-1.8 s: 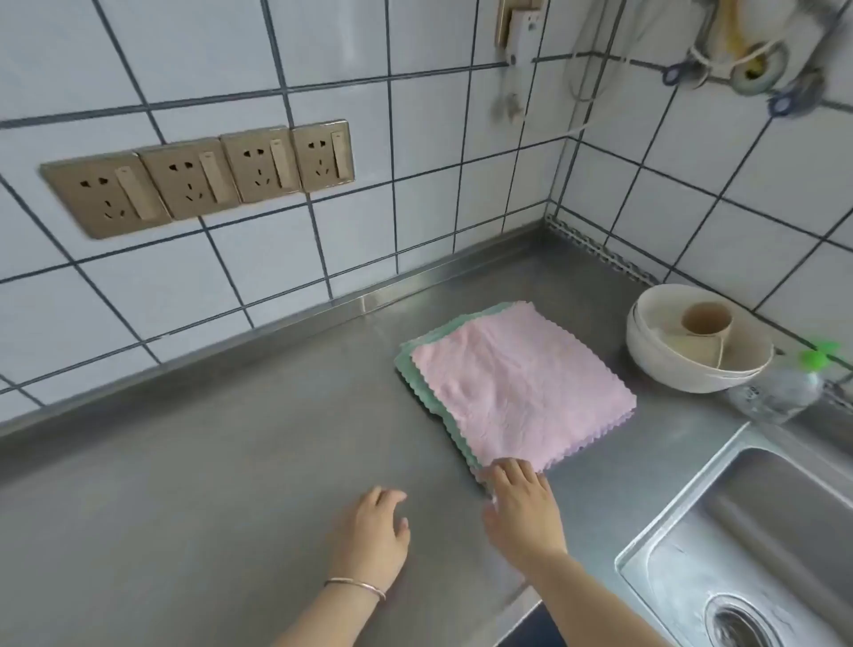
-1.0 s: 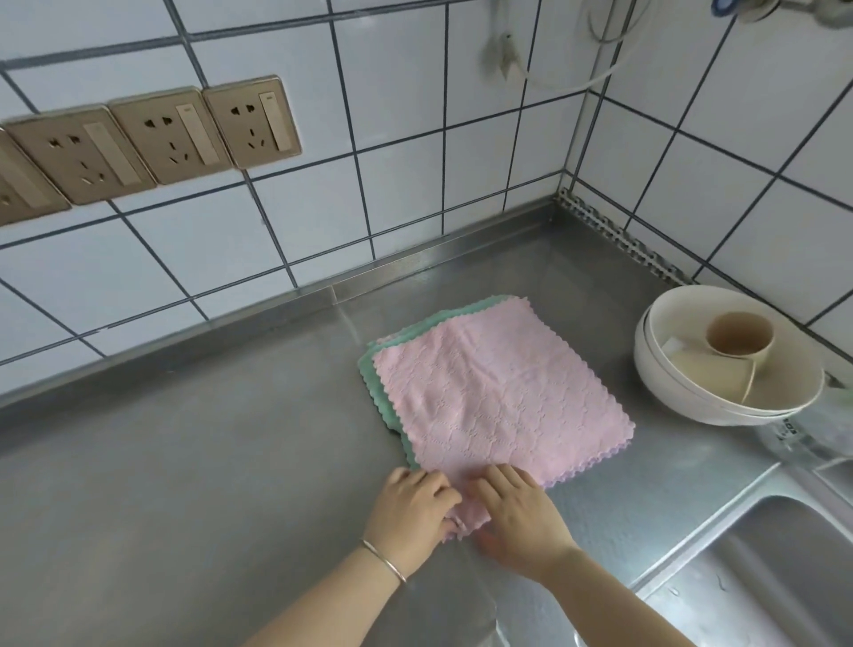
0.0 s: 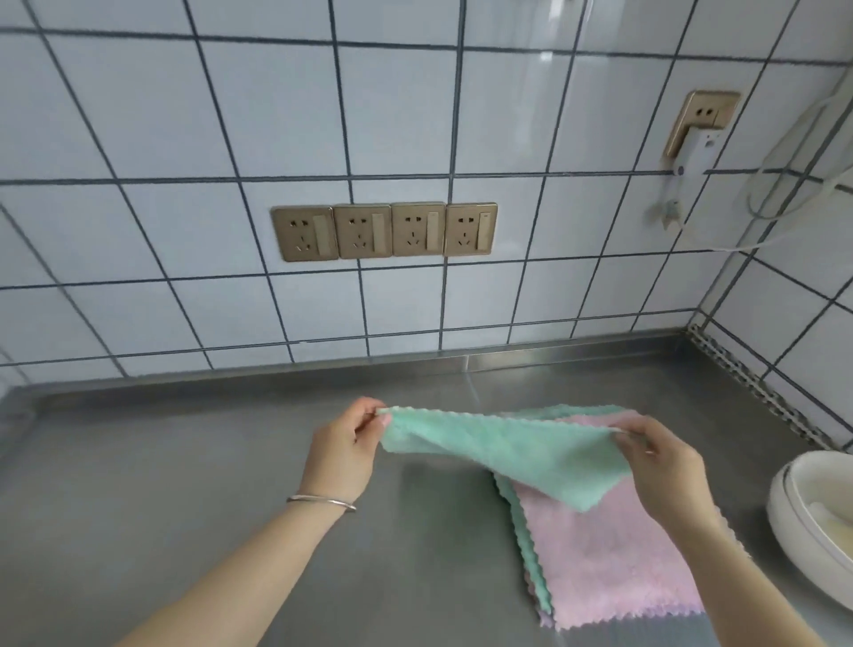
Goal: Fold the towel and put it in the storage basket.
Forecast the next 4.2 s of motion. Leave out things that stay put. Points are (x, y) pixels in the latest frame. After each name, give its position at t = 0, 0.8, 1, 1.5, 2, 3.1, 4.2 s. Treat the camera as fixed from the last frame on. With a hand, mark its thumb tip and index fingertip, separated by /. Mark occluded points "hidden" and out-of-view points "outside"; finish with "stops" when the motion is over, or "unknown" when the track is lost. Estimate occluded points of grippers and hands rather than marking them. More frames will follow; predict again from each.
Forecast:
pink and green towel: (513, 450) (246, 564) (269, 546) (283, 541) (276, 531) (267, 546) (288, 571)
left hand: (385, 411)/(389, 414) (124, 449)/(120, 463) (173, 459)/(156, 480) (195, 472)/(191, 465) outside/(255, 599) (150, 616)/(179, 613) (194, 558)/(193, 575)
right hand: (620, 435)/(611, 434) (359, 411)/(353, 415) (372, 434)/(373, 436) (374, 442)/(376, 430) outside/(288, 622) (388, 574)/(384, 582) (390, 527)/(392, 537)

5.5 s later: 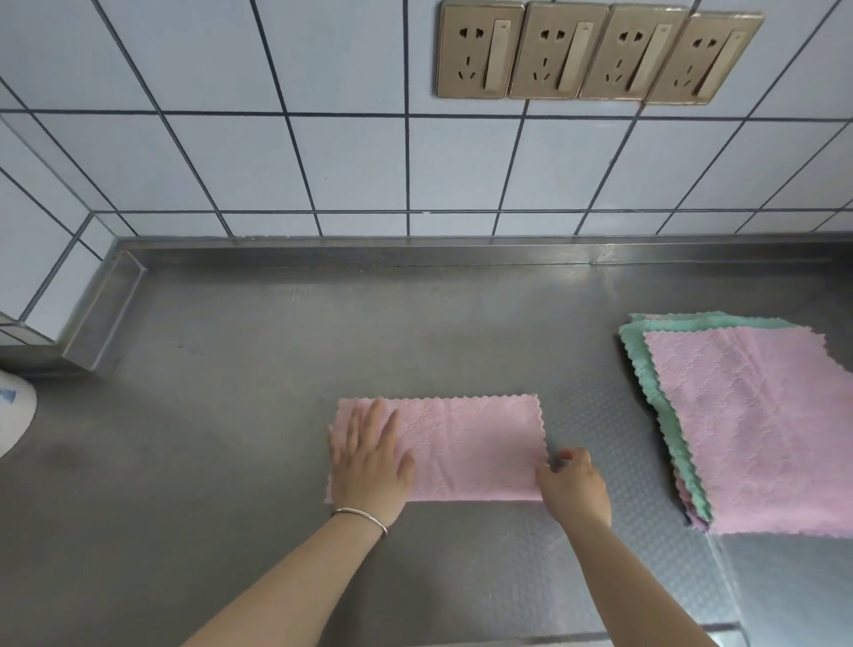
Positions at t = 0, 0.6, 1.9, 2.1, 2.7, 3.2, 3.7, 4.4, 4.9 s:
pink and green towel: (440, 448) (437, 445) (392, 447) (390, 447) (397, 447) (392, 450) (408, 437) (361, 566) outside
left hand: (406, 462)/(395, 430) (472, 473)/(461, 420) (341, 434)/(340, 411) (341, 437)/(335, 413) (384, 458)/(367, 420) (348, 455)/(326, 456) (376, 418)/(372, 434) (330, 500)/(298, 539) outside
right hand: (546, 468)/(561, 456) (538, 467)/(535, 468) (437, 492)/(414, 435) (431, 496)/(409, 447) (402, 449)/(422, 431) (437, 439)/(444, 415) (433, 422)/(439, 424) (405, 592)/(379, 617) unknown

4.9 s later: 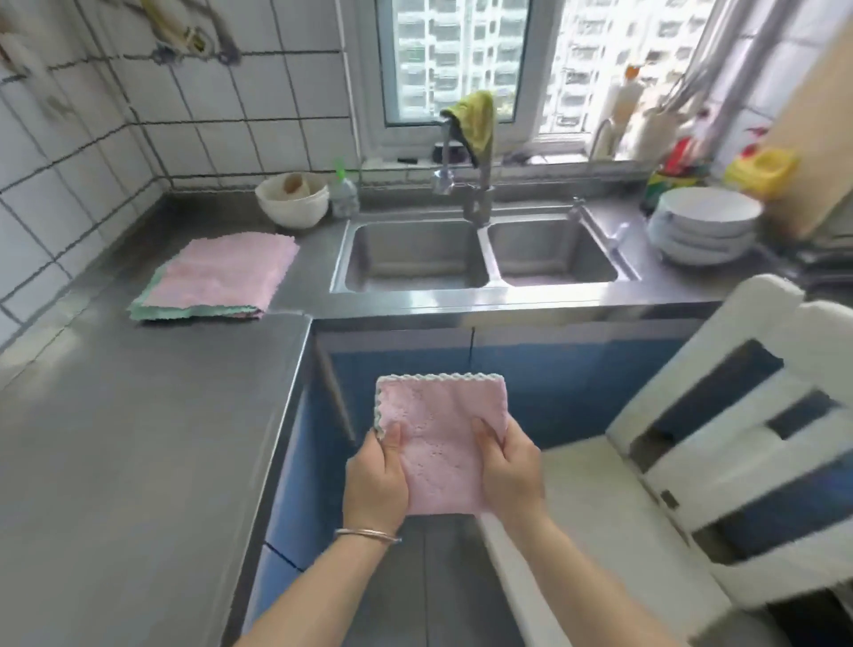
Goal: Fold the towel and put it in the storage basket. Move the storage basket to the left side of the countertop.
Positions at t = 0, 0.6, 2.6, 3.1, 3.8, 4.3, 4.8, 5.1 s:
pink and green towel: (441, 443) outside hidden hidden outside outside outside outside
left hand: (392, 418)/(405, 431) outside unknown
right hand: (479, 420)/(467, 430) outside unknown

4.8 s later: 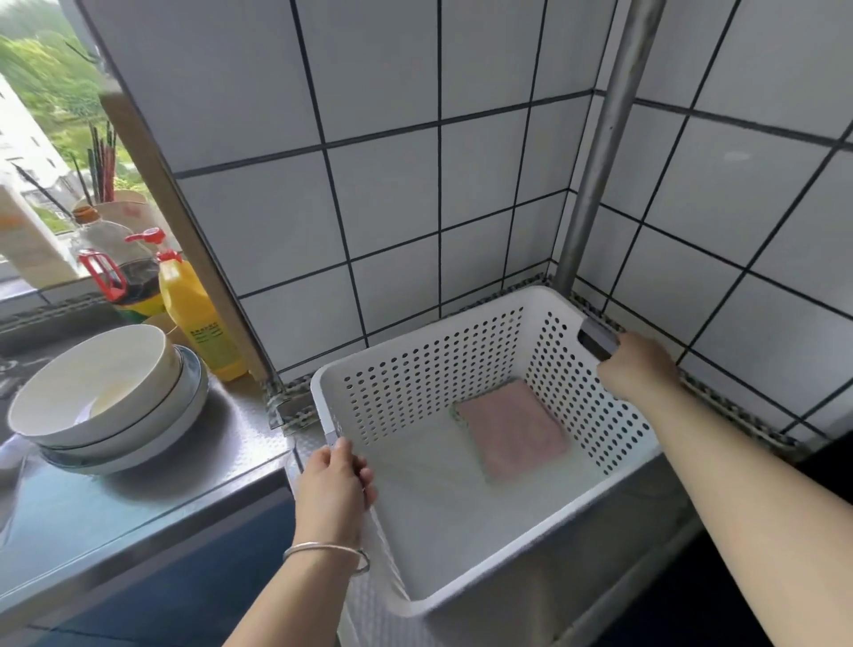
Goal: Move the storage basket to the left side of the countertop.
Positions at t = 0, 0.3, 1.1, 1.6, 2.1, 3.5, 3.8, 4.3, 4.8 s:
pink and green towel: (510, 430) (513, 433) outside hidden hidden hidden hidden hidden hidden
white perforated storage basket: (477, 440) (474, 447) outside hidden hidden hidden hidden hidden hidden
left hand: (339, 442)/(357, 457) (300, 429)/(322, 439) unknown
right hand: (612, 366)/(616, 359) (638, 386)/(648, 388) unknown

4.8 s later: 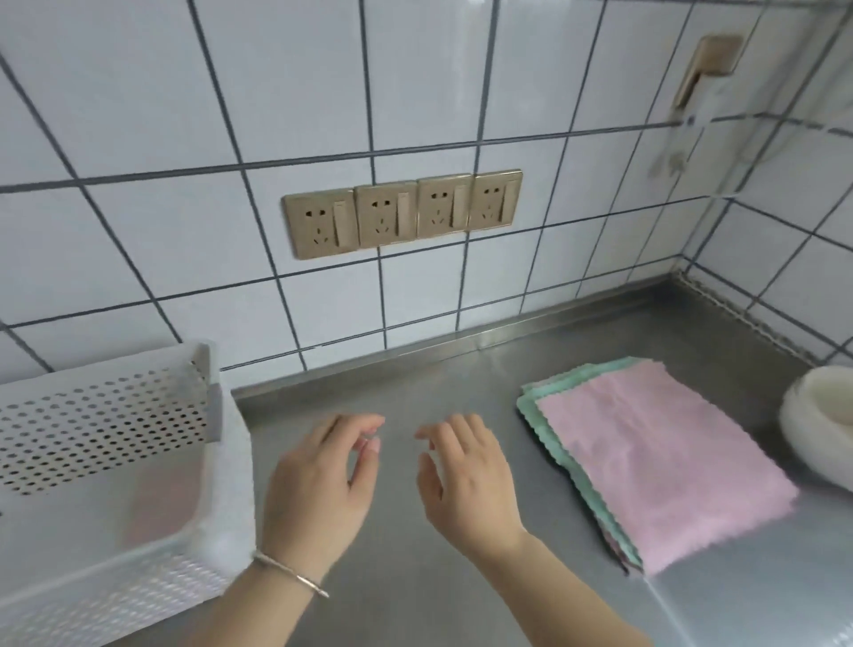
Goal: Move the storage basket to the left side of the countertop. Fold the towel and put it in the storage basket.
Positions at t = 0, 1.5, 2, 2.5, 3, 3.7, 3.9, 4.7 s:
pink and green towel: (662, 456) (694, 465) (497, 405) (429, 492) (439, 536) (437, 537) (437, 534) (440, 530)
left hand: (370, 438)/(382, 425) (589, 456)/(595, 456) (383, 339)/(372, 341) (365, 607)/(375, 593) (361, 577)/(361, 582) (314, 488)/(318, 500) (316, 489)/(310, 493) outside
right hand: (430, 452)/(423, 433) (730, 460)/(734, 467) (573, 322)/(567, 320) (530, 517)/(521, 517) (515, 536)/(522, 547) (490, 437)/(498, 454) (497, 436)/(502, 439) outside/(528, 610)

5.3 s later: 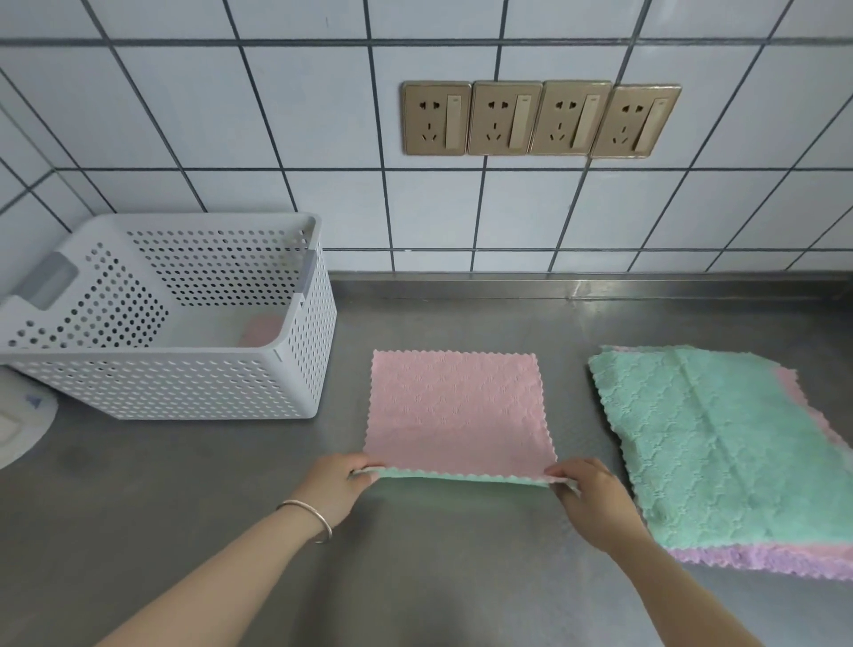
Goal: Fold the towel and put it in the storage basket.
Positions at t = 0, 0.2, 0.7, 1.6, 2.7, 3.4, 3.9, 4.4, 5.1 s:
pink and green towel: (457, 424) (459, 440) (466, 480) (463, 463) (461, 459) (433, 440) (411, 456) (415, 455) (419, 455)
left hand: (375, 469)/(385, 466) (369, 480)/(380, 480) (377, 459)/(369, 473) (384, 414)/(373, 412) (474, 482)/(466, 442) (473, 407)/(464, 428) (374, 436)/(374, 419) (385, 438)/(379, 413) (411, 464)/(390, 425)
right hand: (557, 488)/(547, 475) (561, 489)/(556, 500) (556, 491)/(555, 492) (544, 433)/(538, 446) (544, 473)/(544, 469) (471, 483)/(465, 446) (455, 543)/(436, 461) (449, 516)/(455, 461) (426, 452)/(445, 440)

